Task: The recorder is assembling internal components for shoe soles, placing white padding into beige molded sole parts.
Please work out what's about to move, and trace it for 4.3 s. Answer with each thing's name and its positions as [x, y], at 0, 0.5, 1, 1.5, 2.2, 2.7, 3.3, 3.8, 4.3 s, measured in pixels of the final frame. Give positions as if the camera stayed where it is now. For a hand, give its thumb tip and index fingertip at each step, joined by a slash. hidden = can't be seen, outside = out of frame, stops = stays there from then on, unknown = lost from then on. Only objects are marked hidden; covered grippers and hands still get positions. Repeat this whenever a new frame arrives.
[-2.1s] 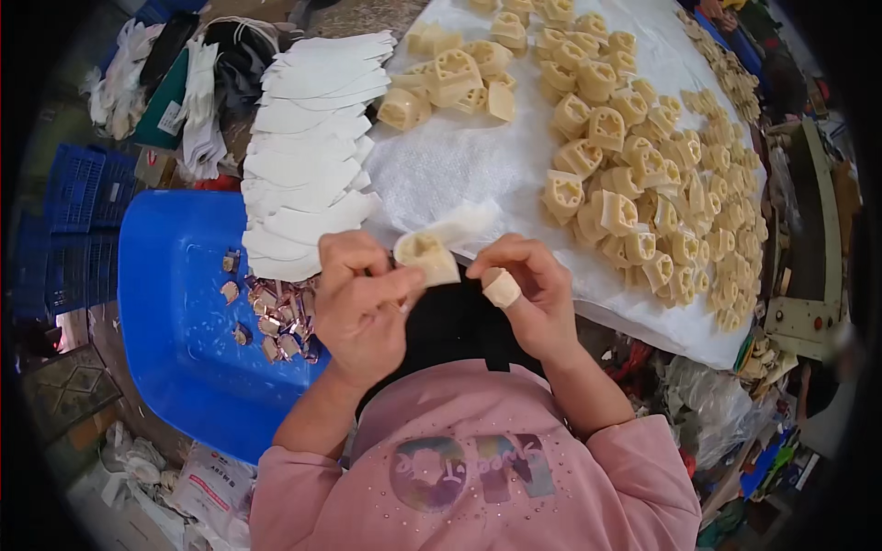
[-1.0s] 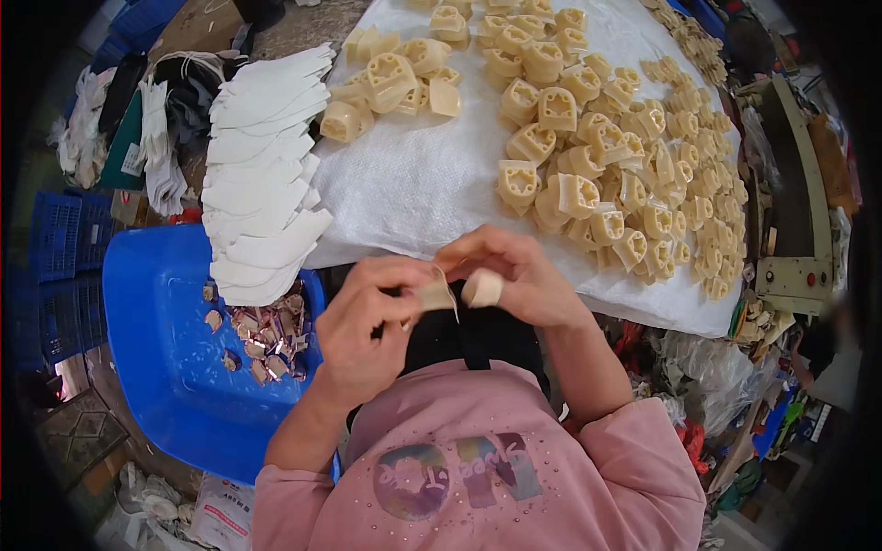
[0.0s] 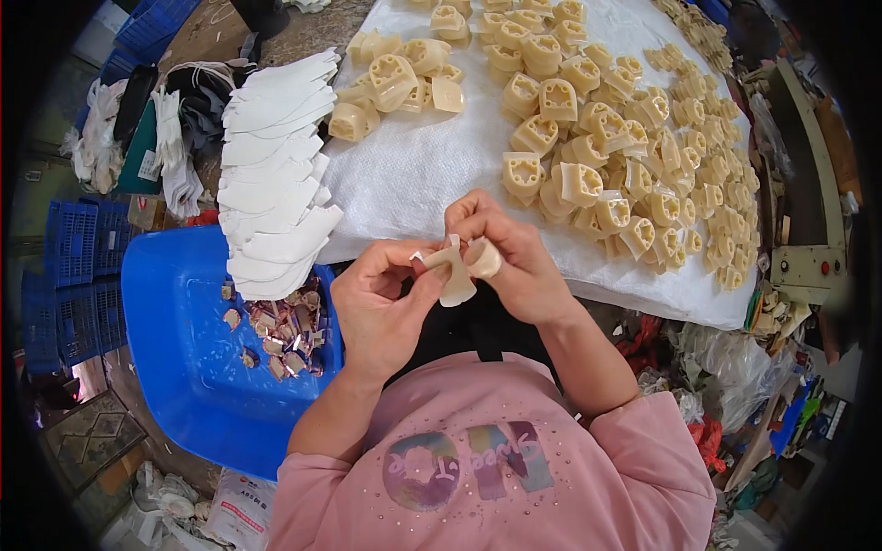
beige plastic heel block: [452, 274] [451, 262] [436, 276] [458, 287] [436, 267] [430, 255] [443, 266] [443, 259] [434, 254]
white and metallic pink cover strip: [449, 253] [448, 247] [430, 257] [455, 277] [434, 247] [425, 241] [437, 248] [433, 241] [427, 230]
left hand: [442, 268]/[432, 255] [443, 285]/[444, 283] [422, 269]/[428, 219] [438, 290]/[438, 221] [401, 249]/[418, 204] [454, 288]/[402, 203] [446, 283]/[445, 234] [472, 263]/[429, 241] [460, 250]/[415, 234]
right hand: [456, 263]/[451, 247] [463, 276]/[446, 228] [438, 297]/[432, 244] [444, 271]/[429, 278] [445, 264]/[419, 228] [436, 260]/[443, 238] [461, 251]/[456, 245] [464, 230]/[439, 225] [448, 234]/[432, 212]

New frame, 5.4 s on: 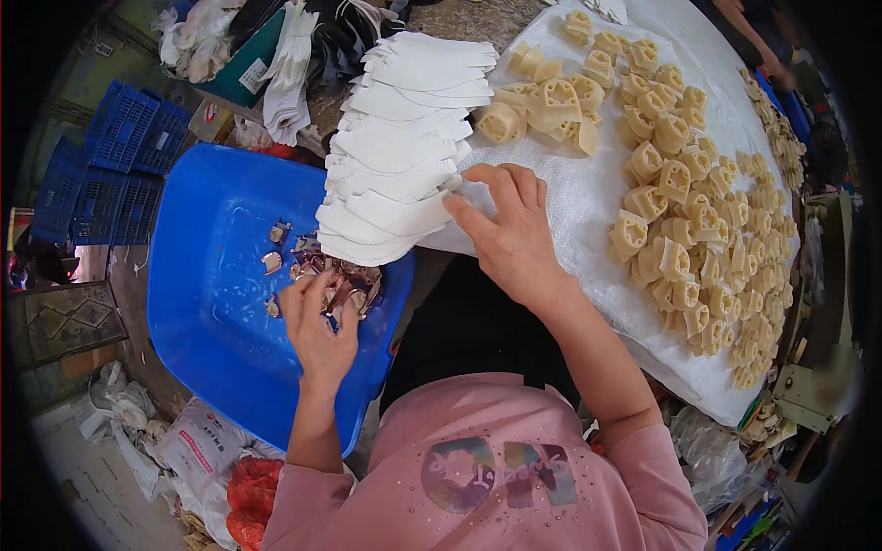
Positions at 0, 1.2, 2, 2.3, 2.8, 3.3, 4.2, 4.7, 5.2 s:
beige plastic heel block: [586, 136] [544, 209] [557, 291] [556, 286] [536, 272] [541, 272] [549, 299] [546, 301] [562, 295]
white and metallic pink cover strip: [400, 214] [460, 238] [508, 262] [506, 267] [507, 267] [517, 277] [533, 284] [573, 279] [567, 290]
left hand: [338, 293]/[330, 276] [445, 231]/[474, 219] [517, 271]/[548, 251] [518, 274]/[541, 250] [505, 270]/[512, 258] [514, 289]/[522, 264] [543, 311]/[540, 299] [532, 309]/[542, 312] [542, 313]/[555, 307]
right hand: [485, 226]/[458, 200] [558, 220]/[556, 176] [561, 289]/[584, 278] [558, 280]/[585, 271] [552, 303]/[549, 284] [547, 289]/[548, 274] [545, 308]/[554, 299] [574, 297]/[562, 281] [589, 310]/[569, 284]

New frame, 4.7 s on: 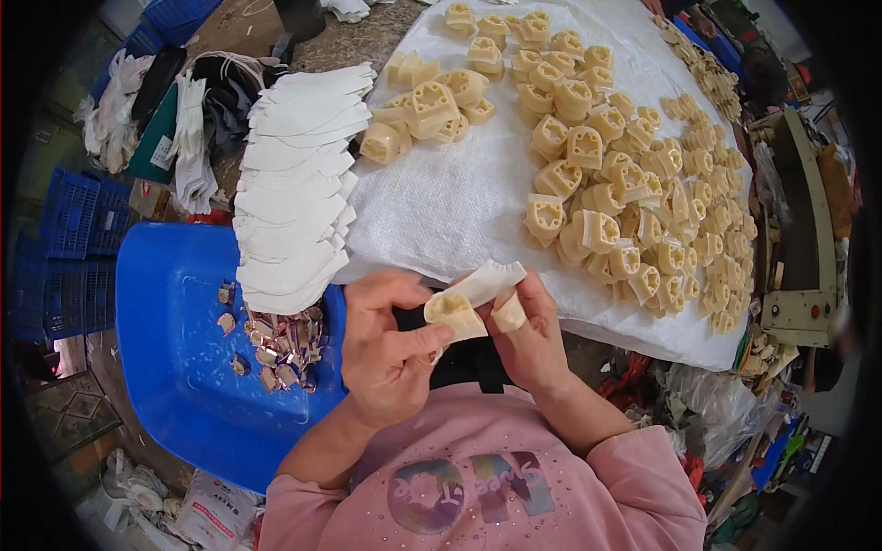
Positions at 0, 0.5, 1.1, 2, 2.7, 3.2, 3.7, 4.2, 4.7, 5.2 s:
beige plastic heel block: [453, 314] [470, 303] [472, 333] [461, 300] [480, 294] [460, 323] [452, 326] [431, 303] [439, 301] [450, 325]
white and metallic pink cover strip: [482, 282] [481, 294] [481, 323] [458, 283] [464, 301] [453, 299] [449, 316] [422, 286] [443, 309] [440, 335]
left hand: [442, 325]/[444, 328] [459, 324]/[466, 317] [457, 337]/[450, 345] [452, 297]/[444, 286] [451, 338]/[449, 291] [432, 308]/[437, 253] [437, 325]/[420, 256] [407, 290]/[407, 236] [454, 321]/[424, 256] [437, 329]/[459, 278]
right hand: [488, 301]/[475, 287] [506, 310]/[481, 289] [484, 336]/[460, 285] [476, 298]/[474, 281] [474, 318]/[476, 269] [469, 308]/[456, 280] [448, 333]/[422, 310] [439, 312]/[425, 270] [466, 305]/[455, 286] [465, 318]/[476, 307]

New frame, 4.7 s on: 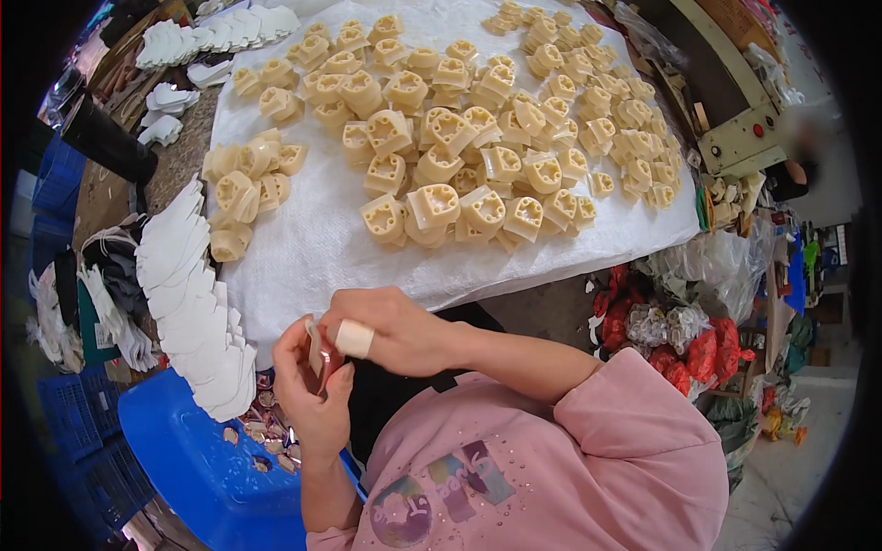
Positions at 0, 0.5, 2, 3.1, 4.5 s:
beige plastic heel block: [321, 353] [339, 367] [331, 349] hidden hidden
white and metallic pink cover strip: [328, 357] [336, 380] [326, 347] hidden hidden
left hand: [347, 360]/[298, 318] [339, 373]/[317, 329] [342, 366]/[341, 341] [244, 366]/[229, 351] [220, 369]/[212, 362]
right hand: [331, 350]/[326, 333] [346, 356]/[354, 341] [334, 357]/[316, 348] [233, 295]/[211, 290] [220, 321]/[206, 320]

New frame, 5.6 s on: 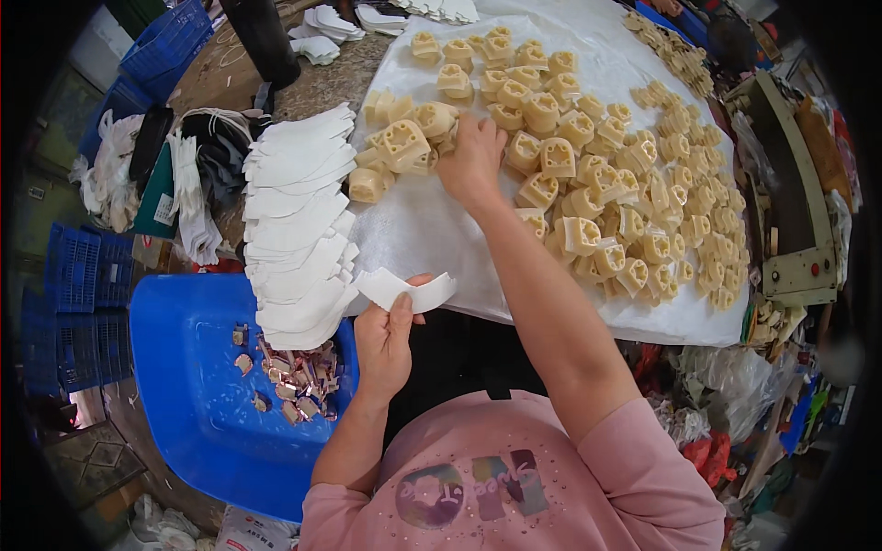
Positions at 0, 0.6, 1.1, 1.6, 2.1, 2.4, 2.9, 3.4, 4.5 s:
beige plastic heel block: [449, 142] [444, 239] [462, 259] [448, 316] [454, 322] [452, 310] [435, 302] [441, 297] [443, 317]
white and metallic pink cover strip: [405, 293] [384, 297] [380, 293] [392, 301] [406, 310] [406, 310] [415, 307] [427, 301] [427, 305]
left hand: [405, 293]/[426, 279] [377, 293]/[394, 270] [362, 296]/[386, 264] [393, 307]/[421, 282] [410, 319]/[438, 293] [411, 326]/[433, 302] [411, 314]/[416, 297] [424, 321]/[421, 287] [421, 321]/[429, 317]
right hand: [449, 149]/[458, 118] [455, 259]/[440, 224] [481, 277]/[464, 246] [457, 313]/[457, 301] [464, 312]/[465, 305] [466, 302]/[467, 294] [472, 320]/[457, 309] [471, 309]/[457, 301] [452, 335]/[444, 317]

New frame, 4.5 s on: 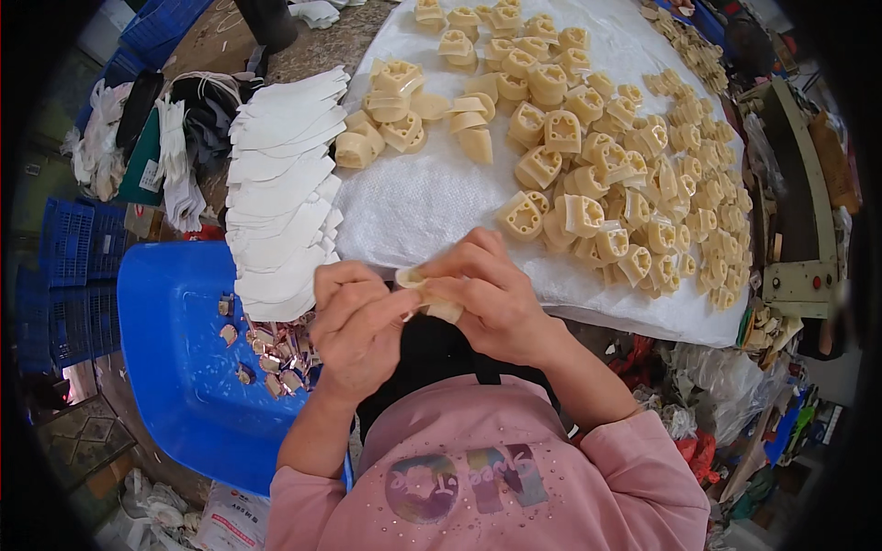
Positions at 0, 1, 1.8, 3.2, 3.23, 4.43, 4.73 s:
beige plastic heel block: [427, 292] [446, 283] [438, 296] [463, 304] [467, 308] [453, 294] [455, 287]
white and metallic pink cover strip: [409, 278] [445, 273] [431, 281] [456, 283] [461, 286] [448, 271] [451, 279]
left hand: [403, 296]/[410, 292] [427, 298]/[428, 295] [432, 300]/[422, 287] [460, 308]/[460, 248] [459, 308]/[461, 251] [390, 292]/[426, 218] [488, 355]/[420, 231]
right hand: [435, 312]/[427, 292] [465, 296]/[447, 278] [461, 286]/[440, 252] [476, 315]/[476, 272] [482, 314]/[482, 270] [501, 285]/[459, 247] [454, 303]/[458, 274]

